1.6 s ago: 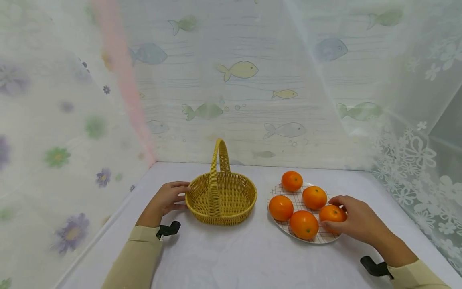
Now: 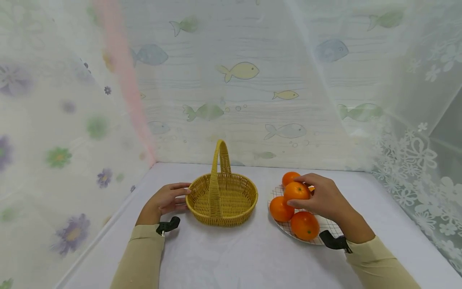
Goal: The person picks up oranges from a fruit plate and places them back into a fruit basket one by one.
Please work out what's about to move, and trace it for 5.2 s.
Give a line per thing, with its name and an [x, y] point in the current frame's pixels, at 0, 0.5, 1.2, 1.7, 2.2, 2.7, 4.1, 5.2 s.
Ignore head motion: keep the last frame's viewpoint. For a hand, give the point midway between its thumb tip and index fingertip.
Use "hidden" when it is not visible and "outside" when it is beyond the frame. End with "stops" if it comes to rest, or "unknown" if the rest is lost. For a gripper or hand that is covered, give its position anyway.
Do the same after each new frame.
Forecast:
orange: [297, 194] [281, 190] [262, 186] [251, 185] [243, 189] [238, 197] [234, 205] [236, 208]
right hand: [287, 192] [272, 188] [254, 183] [242, 182] [235, 188] [230, 196] [227, 204] [229, 202]

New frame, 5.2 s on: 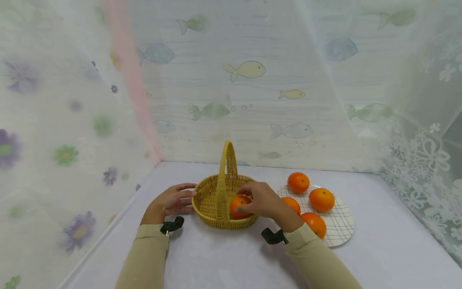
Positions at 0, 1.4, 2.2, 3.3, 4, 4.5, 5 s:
orange: [290, 207] [290, 207] [287, 208] [286, 206] [282, 200] [279, 195] [273, 191]
right hand: [234, 202] [266, 196] [275, 205] [277, 204] [275, 197] [271, 192] [268, 190]

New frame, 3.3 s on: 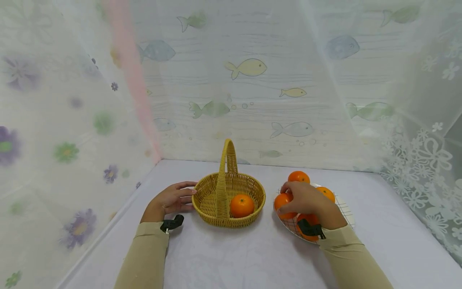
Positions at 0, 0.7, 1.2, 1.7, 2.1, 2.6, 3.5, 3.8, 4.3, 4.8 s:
orange: [285, 206] [281, 198] [278, 193] [272, 190] [269, 190] [262, 189] [254, 190] [252, 193] [246, 197] [240, 201]
right hand: [278, 203] [275, 196] [271, 191] [268, 189] [263, 189] [257, 189] [251, 190] [248, 192] [244, 198] [237, 201]

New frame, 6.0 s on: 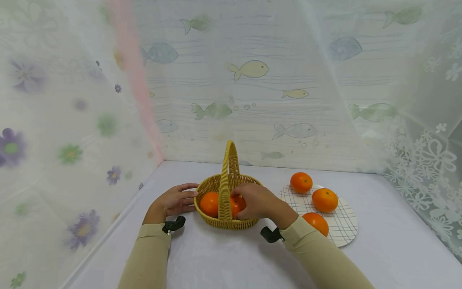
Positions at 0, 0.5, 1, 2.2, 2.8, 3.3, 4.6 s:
orange: [315, 226] [315, 226] [315, 226] [315, 226] [315, 226] [316, 227] [312, 217]
right hand: [231, 206] [231, 205] [240, 204] [285, 214] [303, 223] [305, 229] [303, 219]

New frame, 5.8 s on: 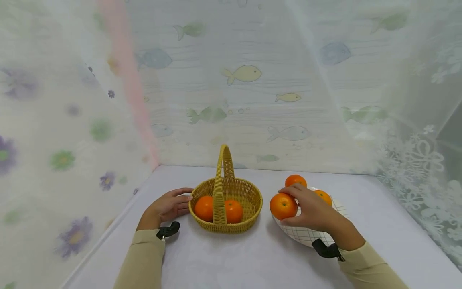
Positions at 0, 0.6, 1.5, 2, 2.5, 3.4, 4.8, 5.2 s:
orange: [284, 207] [274, 202] [256, 195] [250, 198] [248, 201] [245, 209] stops
right hand: [277, 208] [270, 202] [252, 195] [247, 196] [245, 199] [243, 205] [244, 205] [256, 197]

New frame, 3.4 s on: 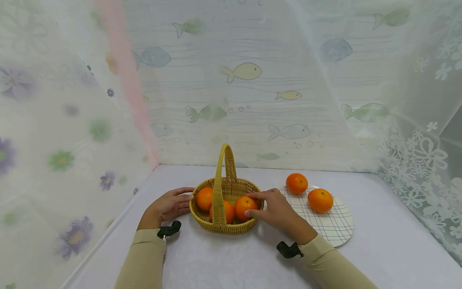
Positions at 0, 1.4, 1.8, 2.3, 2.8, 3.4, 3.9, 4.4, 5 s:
right hand: [244, 205] [245, 205] [257, 196] [279, 187] [297, 185] [308, 195] [313, 199] [312, 196] [309, 191]

